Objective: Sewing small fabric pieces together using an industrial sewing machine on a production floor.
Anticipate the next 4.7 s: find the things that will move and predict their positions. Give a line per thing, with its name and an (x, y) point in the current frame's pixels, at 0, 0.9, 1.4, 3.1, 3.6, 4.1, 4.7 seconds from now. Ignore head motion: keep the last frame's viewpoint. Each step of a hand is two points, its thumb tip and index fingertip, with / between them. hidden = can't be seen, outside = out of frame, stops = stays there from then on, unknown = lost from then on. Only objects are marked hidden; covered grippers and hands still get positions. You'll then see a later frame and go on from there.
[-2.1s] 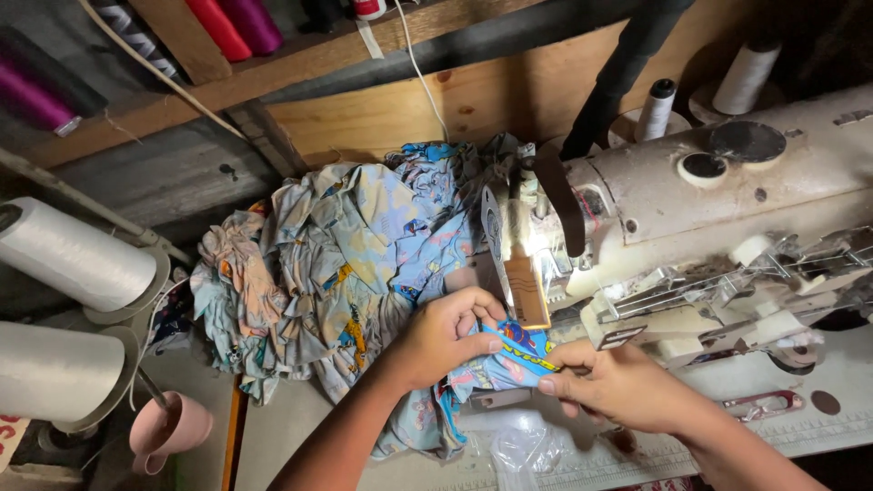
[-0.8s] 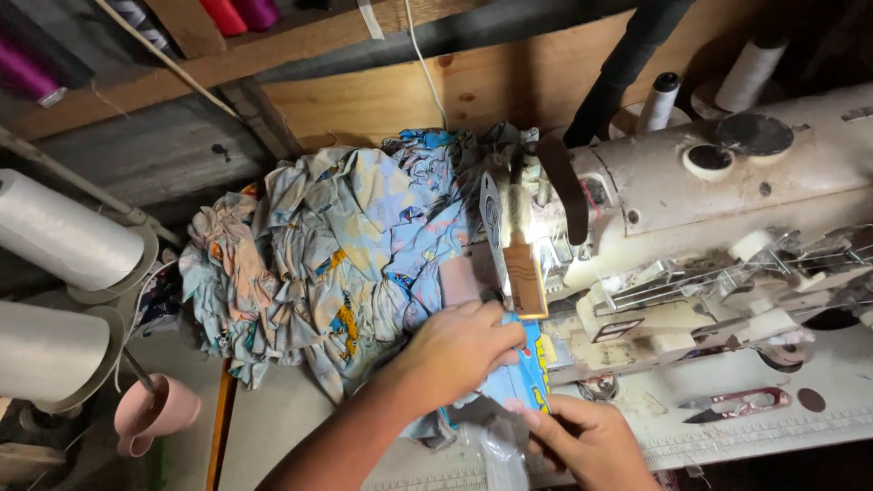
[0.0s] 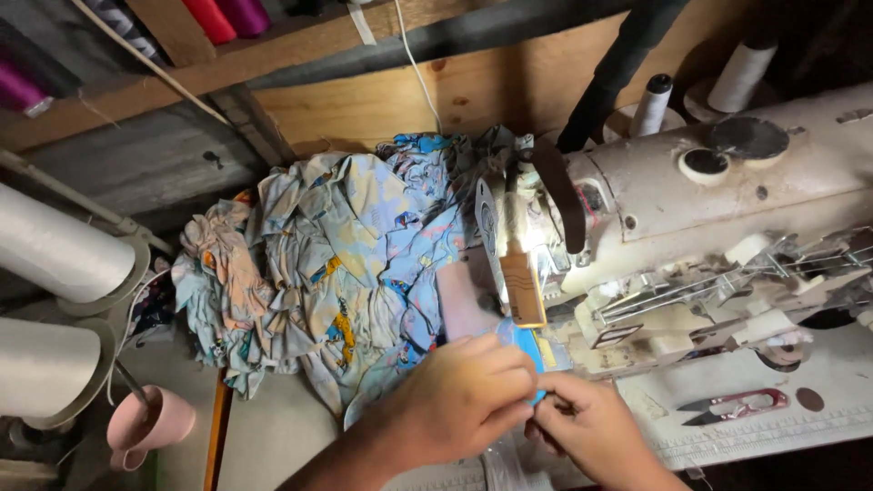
blue Superman-print garment: (516, 352) (518, 391) (519, 373) (417, 382) (403, 396) (440, 371) (370, 411)
red-handled thread snips: (737, 405) (737, 405) (737, 405) (737, 405) (737, 405) (737, 405) (575, 387)
left hand: (525, 386)/(507, 384) (517, 373)/(503, 361) (515, 369)/(506, 374) (503, 312)/(498, 310) (511, 317)/(499, 313) (446, 267)/(440, 266) (453, 375)/(441, 387)
right hand: (535, 404)/(519, 401) (537, 434)/(531, 437) (532, 411)/(523, 404) unknown

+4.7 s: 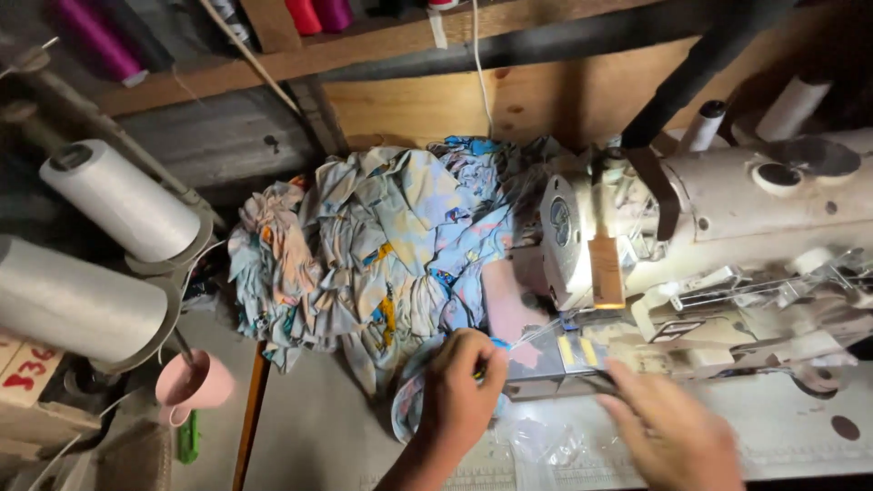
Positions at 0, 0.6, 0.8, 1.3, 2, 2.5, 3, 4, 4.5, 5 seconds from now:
blue Superman-print garment: (420, 382) (434, 378) (445, 377) (439, 385) (446, 390) (436, 393) (442, 398) (467, 407) (494, 451) outside
red-handled thread snips: (607, 386) (553, 362) (554, 402) (581, 425) (547, 419) (585, 424) (563, 425) (740, 430) stops
left hand: (499, 357)/(488, 366) (502, 384)/(493, 402) (511, 400)/(502, 419) (525, 411)/(524, 407) (528, 426)/(522, 430) (503, 394)/(509, 399) (518, 411)/(528, 414) (363, 388)/(370, 389) unknown
right hand: (618, 396)/(621, 358) (553, 374)/(555, 354) (534, 396)/(537, 369) (540, 437)/(545, 399) (542, 431)/(545, 408) (555, 418)/(555, 420) (552, 428)/(562, 410) unknown

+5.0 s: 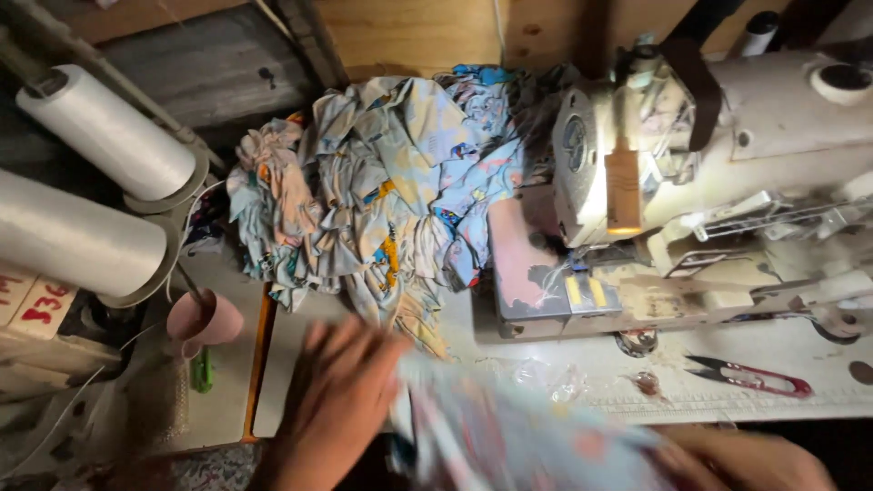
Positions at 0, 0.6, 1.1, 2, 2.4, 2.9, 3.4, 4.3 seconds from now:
blue Superman-print garment: (518, 436) (484, 378) (507, 402) (494, 402) (498, 432) (526, 356) (536, 331) (527, 312)
left hand: (411, 376)/(426, 358) (541, 355)/(533, 362) (495, 358)/(495, 357) (529, 473)/(535, 418) (497, 459)/(510, 447) (547, 239)/(530, 244) (554, 227)/(560, 195) (526, 217)/(532, 177)
right hand: (642, 427)/(634, 428) (579, 400)/(583, 412) (581, 373)/(579, 400) (577, 455)/(579, 417) outside/(578, 436) (568, 332)/(563, 365) (581, 334)/(570, 361) (588, 316)/(585, 360)

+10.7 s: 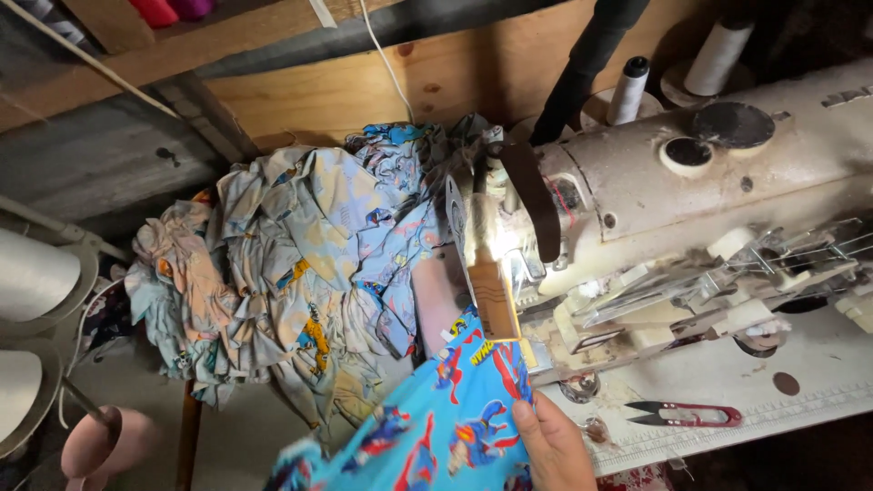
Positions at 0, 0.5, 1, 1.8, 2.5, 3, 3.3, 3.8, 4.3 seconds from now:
blue Superman-print garment: (436, 416) (435, 411) (422, 400) (430, 365) (407, 380) (421, 359) (391, 404) (370, 411) (376, 411)
red-handled thread snips: (685, 415) (685, 415) (685, 415) (685, 415) (685, 415) (685, 415) (675, 407) (494, 393) (535, 446)
right hand: (516, 399)/(492, 390) (523, 394)/(501, 395) (529, 393)/(507, 398) (533, 372)/(524, 408) unknown

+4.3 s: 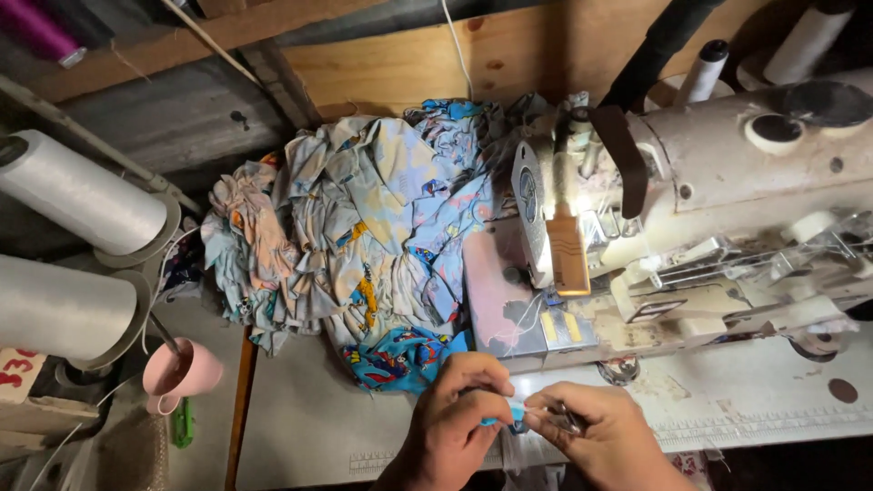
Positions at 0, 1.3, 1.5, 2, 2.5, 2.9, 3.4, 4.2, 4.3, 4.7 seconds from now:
blue Superman-print garment: (420, 366) (414, 386) (405, 395) (411, 390) (414, 389) (420, 391) stops
red-handled thread snips: (567, 416) (567, 447) (566, 442) (560, 454) (586, 450) (556, 488) (572, 466) (557, 451) (547, 474) (562, 462)
left hand: (498, 401)/(503, 411) (502, 442)/(512, 402) (489, 421)/(490, 383) (503, 434)/(505, 392) (507, 464)/(512, 444) (485, 464)/(473, 489) (482, 465)/(465, 489) (487, 470)/(463, 489) (481, 454)/(445, 479) (495, 459)/(454, 480)
right hand: (536, 420)/(537, 396) (527, 452)/(526, 431) (544, 450)/(538, 420) (528, 460)/(531, 446) (538, 467)/(548, 466) (533, 475)/(525, 442) (544, 472)/(540, 415) (544, 464)/(539, 465) (533, 474)/(529, 479) (522, 457)/(521, 450)

